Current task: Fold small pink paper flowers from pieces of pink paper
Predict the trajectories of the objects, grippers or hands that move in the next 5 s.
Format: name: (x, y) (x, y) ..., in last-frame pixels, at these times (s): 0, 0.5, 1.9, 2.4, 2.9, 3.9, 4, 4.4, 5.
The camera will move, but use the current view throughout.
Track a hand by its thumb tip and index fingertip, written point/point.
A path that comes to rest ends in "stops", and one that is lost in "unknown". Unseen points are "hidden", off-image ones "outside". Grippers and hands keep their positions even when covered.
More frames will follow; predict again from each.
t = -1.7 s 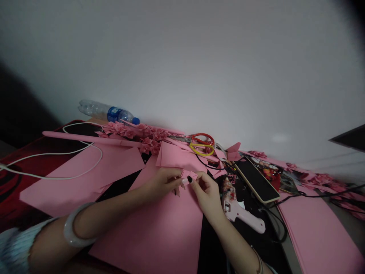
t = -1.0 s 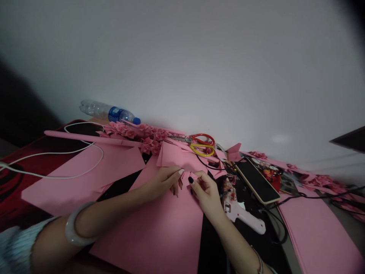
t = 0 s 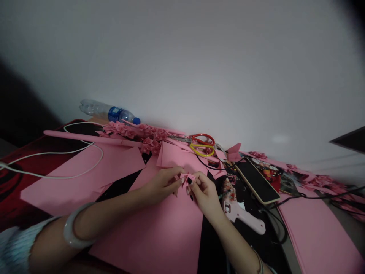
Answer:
small folded pink paper piece: (187, 178) (185, 179) (182, 179) (187, 182) (184, 183) (186, 189) (186, 185) (186, 182) (186, 177)
right hand: (188, 178)/(188, 185) (190, 178)/(185, 185) (186, 179)/(191, 188) (185, 181)/(190, 193) (187, 181)/(191, 194) (186, 181)/(191, 193) (186, 181)/(192, 192) (186, 180)/(192, 192) (190, 179)/(192, 175)

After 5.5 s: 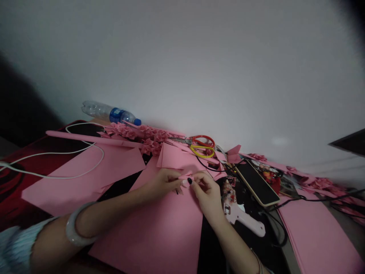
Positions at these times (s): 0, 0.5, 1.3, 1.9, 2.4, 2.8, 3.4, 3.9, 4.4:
small folded pink paper piece: (186, 180) (186, 179) (181, 178) (181, 180) (184, 178) (184, 185) (185, 183) (186, 182) (187, 189)
left hand: (190, 182)/(189, 189) (188, 177)/(186, 188) (185, 171)/(184, 178) (189, 173)/(185, 183) (188, 184)/(189, 173) (188, 192)/(191, 177) (190, 189)/(186, 194) (191, 188)/(185, 194) (190, 192)/(185, 200)
right hand: (191, 179)/(191, 181) (195, 180)/(188, 179) (192, 185)/(182, 175) (190, 187)/(179, 178) (190, 179)/(194, 177) (186, 182)/(190, 199) (191, 183)/(182, 169) (192, 182)/(184, 176) (187, 182)/(186, 187)

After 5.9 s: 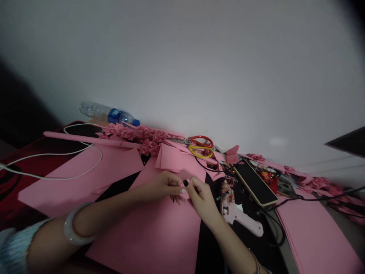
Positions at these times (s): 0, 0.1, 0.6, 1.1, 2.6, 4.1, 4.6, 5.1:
small folded pink paper piece: (185, 190) (184, 189) (186, 180) (184, 181) (185, 186) (185, 193) (184, 189) (181, 182)
left hand: (188, 192)/(183, 198) (189, 191)/(184, 198) (190, 181)/(183, 189) (192, 188)/(187, 191) (191, 192)/(186, 200) (190, 197)/(186, 205) (190, 196)/(186, 203) (184, 189)/(176, 197)
right hand: (185, 182)/(193, 195) (186, 181)/(191, 194) (198, 176)/(194, 180) (188, 180)/(187, 181) (187, 181)/(187, 189) (183, 183)/(189, 198) (185, 182)/(190, 194) (184, 183)/(191, 197)

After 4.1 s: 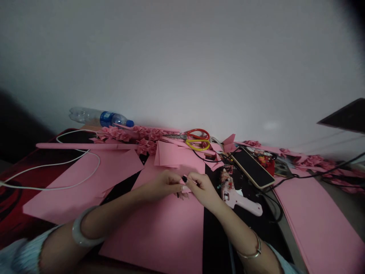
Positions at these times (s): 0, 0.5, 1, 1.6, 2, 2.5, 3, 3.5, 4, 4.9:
small folded pink paper piece: (185, 186) (184, 182) (181, 176) (186, 176) (184, 175) (183, 175) (183, 174) (182, 174) (180, 174) (180, 173)
left hand: (191, 189)/(188, 197) (190, 188)/(187, 195) (184, 182)/(177, 191) (186, 177)/(181, 182) (185, 171)/(184, 182) (185, 171)/(184, 180) (186, 171)/(186, 175) (184, 170)/(185, 175) (184, 169)/(183, 173) (185, 173)/(184, 173)
right hand: (182, 177)/(190, 190) (184, 176)/(191, 186) (184, 177)/(192, 189) (188, 171)/(189, 184) (185, 173)/(186, 185) (185, 173)/(185, 187) (187, 172)/(189, 181) (191, 173)/(182, 167) (189, 176)/(179, 169) (188, 176)/(183, 166)

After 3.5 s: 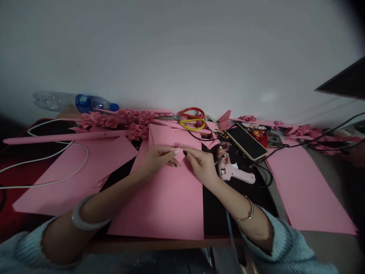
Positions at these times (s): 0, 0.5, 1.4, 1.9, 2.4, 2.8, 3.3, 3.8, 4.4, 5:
small folded pink paper piece: (180, 155) (177, 155) (177, 154) (182, 164) (181, 159) (181, 160) (181, 163) (180, 159) (180, 159) (182, 163)
left hand: (181, 151)/(182, 156) (181, 150)/(180, 154) (182, 154)/(182, 154) (183, 164)/(184, 151) (185, 161)/(181, 146) (183, 161)/(180, 147) (184, 165)/(182, 149) (184, 161)/(182, 147) (182, 158)/(180, 146) (184, 164)/(183, 150)
right hand: (188, 153)/(178, 148) (187, 157)/(176, 150) (186, 156)/(180, 147) (180, 155)/(191, 164) (182, 152)/(191, 164) (182, 155)/(178, 152) (180, 157)/(179, 160) (185, 152)/(176, 157) (183, 156)/(174, 158) (182, 157)/(189, 164)

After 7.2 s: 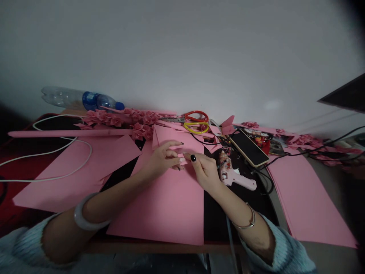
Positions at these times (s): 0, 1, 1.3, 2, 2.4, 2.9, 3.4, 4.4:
left hand: (185, 160)/(182, 145) (187, 165)/(187, 154) (186, 166)/(183, 162) (185, 160)/(179, 163) (185, 158)/(179, 161) (185, 154)/(180, 159) (186, 158)/(183, 157) (184, 159)/(176, 155)
right hand: (192, 157)/(182, 163) (186, 158)/(194, 168) (186, 158)/(194, 168) (187, 156)/(191, 155) (188, 156)/(190, 157) (188, 154)/(189, 156) (188, 154)/(187, 157) (186, 156)/(189, 162)

